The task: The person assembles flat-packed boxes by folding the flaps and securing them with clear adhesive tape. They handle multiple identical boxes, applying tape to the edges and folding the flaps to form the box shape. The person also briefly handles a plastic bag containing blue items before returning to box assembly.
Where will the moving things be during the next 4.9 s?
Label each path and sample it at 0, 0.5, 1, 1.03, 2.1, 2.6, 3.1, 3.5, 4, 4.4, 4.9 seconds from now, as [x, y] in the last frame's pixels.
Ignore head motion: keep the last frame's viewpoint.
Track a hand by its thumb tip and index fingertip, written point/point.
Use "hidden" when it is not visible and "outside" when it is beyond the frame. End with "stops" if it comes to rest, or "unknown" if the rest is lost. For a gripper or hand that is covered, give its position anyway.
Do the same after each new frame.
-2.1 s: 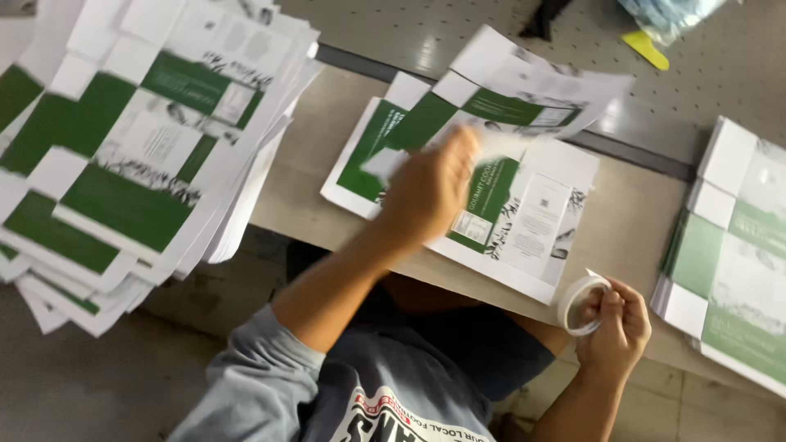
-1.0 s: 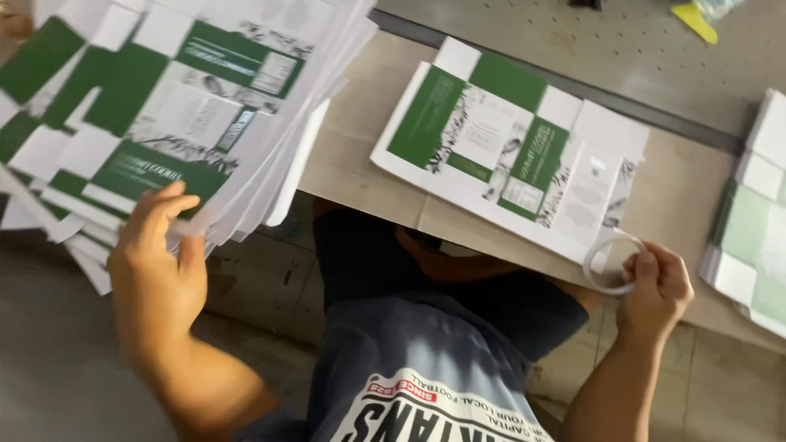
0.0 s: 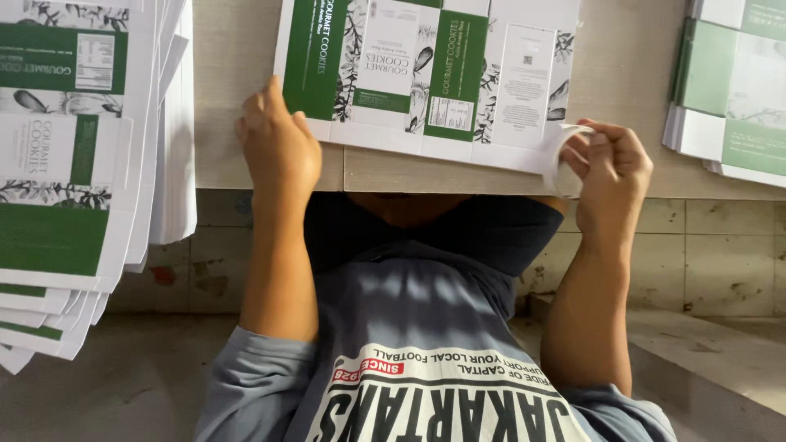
roll of adhesive tape: [572, 160] [584, 177] [475, 195] [464, 192] [499, 133] [422, 190] [427, 193] [429, 195] [425, 193] [457, 195] [463, 196]
flat green and white cookie box: [424, 68] [449, 94] [434, 93] [434, 91] [443, 83] stops
left hand: [291, 114]/[272, 76] [304, 145]/[307, 104] [352, 154]/[360, 133] [358, 156]/[367, 136] [361, 152]/[371, 139] [365, 143]/[368, 145] [376, 145]/[367, 143] [360, 142]/[365, 145] [376, 147]/[367, 142] stops
right hand: [599, 136]/[583, 129] [621, 157]/[605, 147] [492, 176]/[486, 162] [475, 175]/[466, 163] [531, 119]/[515, 110] [415, 161]/[408, 155] [421, 165]/[416, 159] [421, 166]/[416, 161] [418, 163]/[414, 157] [440, 169]/[424, 159] [448, 176]/[429, 165]

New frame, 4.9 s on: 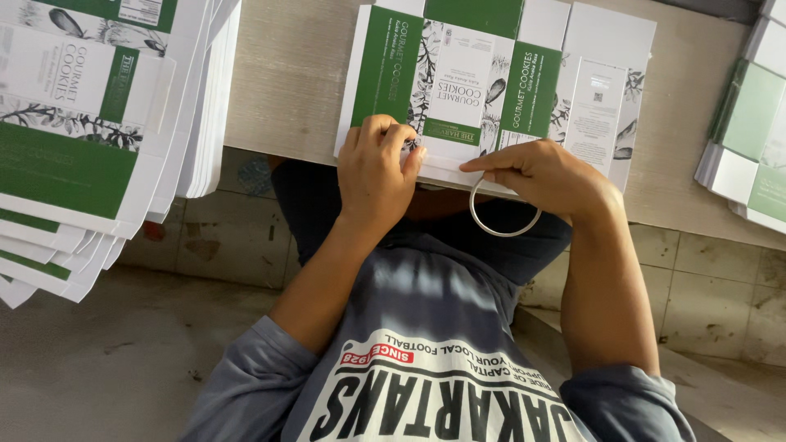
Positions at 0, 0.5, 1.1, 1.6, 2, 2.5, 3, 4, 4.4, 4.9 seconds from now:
roll of adhesive tape: [505, 203] [504, 200] [507, 201] [523, 225] [626, 221] [605, 220] [607, 220] [645, 227] stops
flat green and white cookie box: [491, 88] [492, 87] [492, 87] [498, 93] [504, 96] [500, 99] [501, 100] [501, 97] [499, 93] [513, 93]
left hand: [418, 152]/[409, 139] [418, 150]/[410, 138] [458, 164]/[464, 140] [467, 166]/[468, 140] [500, 162]/[500, 138] [544, 168]/[553, 157] [556, 176]/[554, 158] [559, 179]/[553, 157] [558, 180]/[554, 156] [607, 180]/[618, 158]
right hand: [490, 181]/[470, 168] [488, 178]/[467, 167] [504, 174]/[495, 159] [514, 197]/[503, 191] [641, 194]/[619, 191] [599, 187]/[585, 183] [601, 188]/[584, 184] [635, 203]/[607, 199] [632, 200]/[607, 197] [626, 204]/[603, 195]

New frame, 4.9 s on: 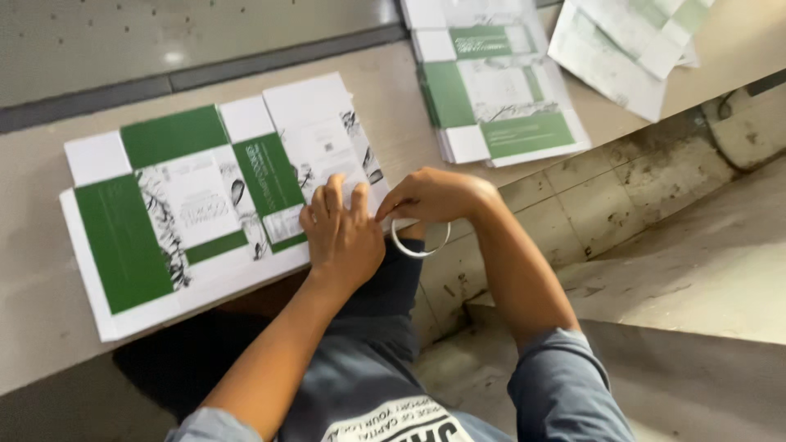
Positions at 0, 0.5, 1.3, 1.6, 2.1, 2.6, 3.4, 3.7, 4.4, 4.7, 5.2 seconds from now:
roll of adhesive tape: [420, 231] [426, 220] [355, 146] [340, 127] [340, 122] [340, 122] [368, 116] [366, 114] [375, 112] [396, 145] [376, 211]
left hand: [364, 211]/[359, 191] [376, 215]/[360, 190] [273, 129]/[280, 120] [274, 121]/[281, 113] [279, 120]/[280, 114] [294, 119]/[282, 113] [291, 118]/[280, 112] [295, 121]/[281, 111] [327, 108]/[299, 79] [336, 108]/[298, 79] [266, 126]/[246, 67]
right hand: [393, 218]/[376, 220] [406, 199]/[401, 200] [337, 121]/[327, 125] [319, 105]/[310, 113] [316, 101]/[310, 112] [312, 102]/[311, 112] [327, 110]/[347, 109] [322, 107]/[345, 107] [359, 91]/[357, 96] [375, 122]/[369, 132] [370, 184]/[359, 183]

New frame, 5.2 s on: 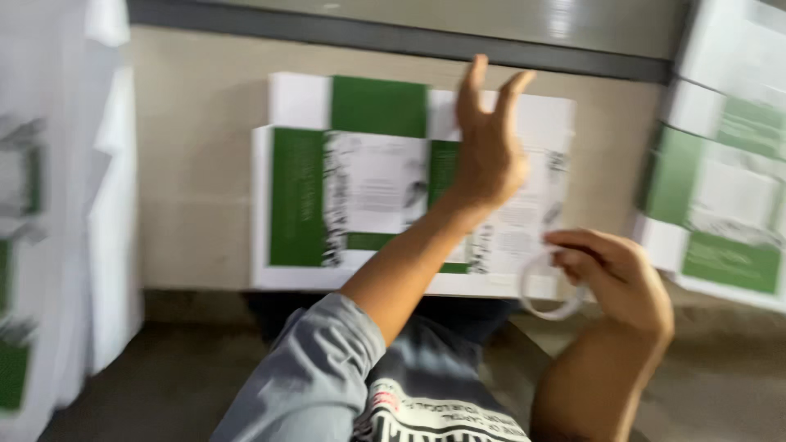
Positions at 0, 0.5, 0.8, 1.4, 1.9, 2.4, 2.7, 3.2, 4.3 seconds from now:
roll of adhesive tape: [553, 284] [496, 283] [474, 289] [542, 293] [453, 285] [413, 265] [415, 265] [414, 266] [508, 278]
flat green and white cookie box: [415, 190] [415, 190] [418, 197] [395, 88] [430, 119] stops
left hand: [495, 140]/[525, 79] [283, 198]/[243, 166] [271, 205]/[264, 159] [385, 218]/[365, 227] [349, 236]/[356, 231] [347, 222]/[354, 205] [353, 224]/[354, 206] [367, 220]/[354, 208] [372, 224]/[358, 208]
right hand: [565, 255]/[548, 242] [503, 253]/[483, 245] [488, 257]/[467, 248] [587, 287]/[568, 263] [464, 264]/[454, 243] [410, 235]/[399, 229] [409, 235]/[399, 231] [409, 233]/[398, 227] [474, 243]/[496, 250]

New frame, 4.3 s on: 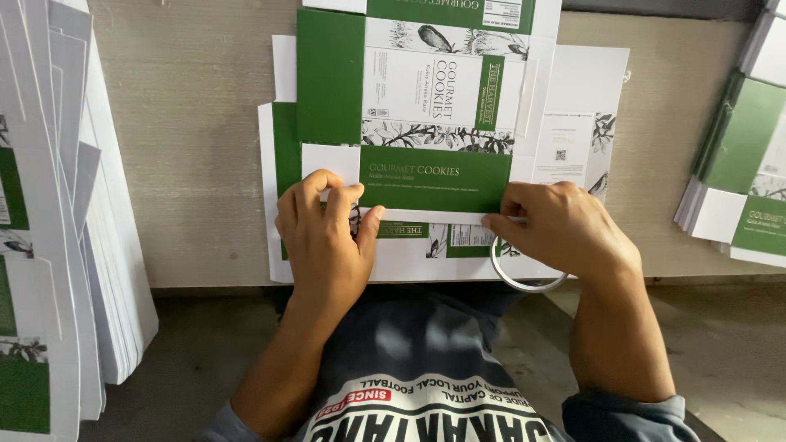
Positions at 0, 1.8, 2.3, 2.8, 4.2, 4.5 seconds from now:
roll of adhesive tape: [529, 257] [580, 346] [560, 328] [467, 307] [457, 305] [459, 306]
flat green and white cookie box: [436, 80] [420, 69] [208, 179] outside stops
left hand: [376, 209]/[358, 193] [421, 190]/[441, 163] outside outside [355, 262]/[346, 244] [355, 261]/[347, 244]
right hand: [490, 220]/[514, 225] [579, 310]/[556, 299] [561, 292]/[535, 285] [478, 295]/[462, 278] [442, 285]/[413, 275] [444, 282]/[415, 272]

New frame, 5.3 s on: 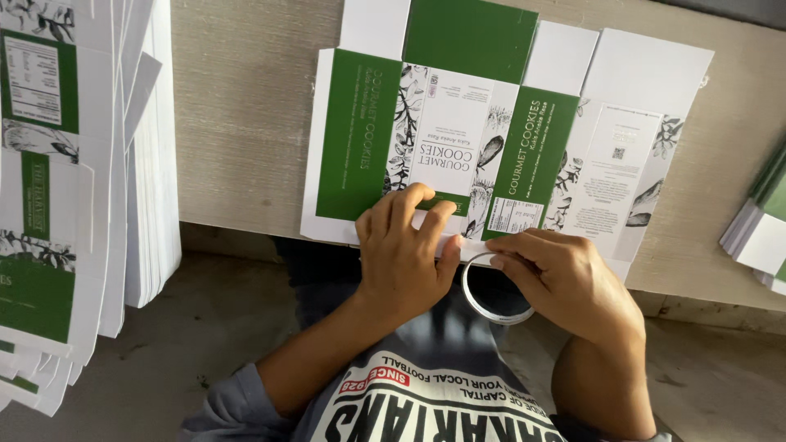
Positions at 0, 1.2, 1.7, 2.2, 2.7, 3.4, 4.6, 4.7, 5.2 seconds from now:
roll of adhesive tape: [499, 287] [611, 286] [604, 286] [611, 299] [610, 302] [658, 298] [662, 304] [674, 307] [696, 390]
left hand: [455, 235]/[450, 210] [598, 273]/[599, 259] [592, 273]/[583, 260] [556, 248]/[569, 232] [560, 248]/[563, 231] [563, 252]/[562, 229] [619, 252]/[650, 215] [614, 257]/[650, 214] [621, 257]/[652, 216]
right hand: [497, 259]/[490, 246] [633, 282]/[616, 265] [611, 286]/[595, 260] [610, 269]/[588, 255] [599, 266]/[585, 260] [642, 284]/[609, 271] [664, 279]/[643, 252] [678, 281]/[663, 267] [680, 355]/[655, 346]

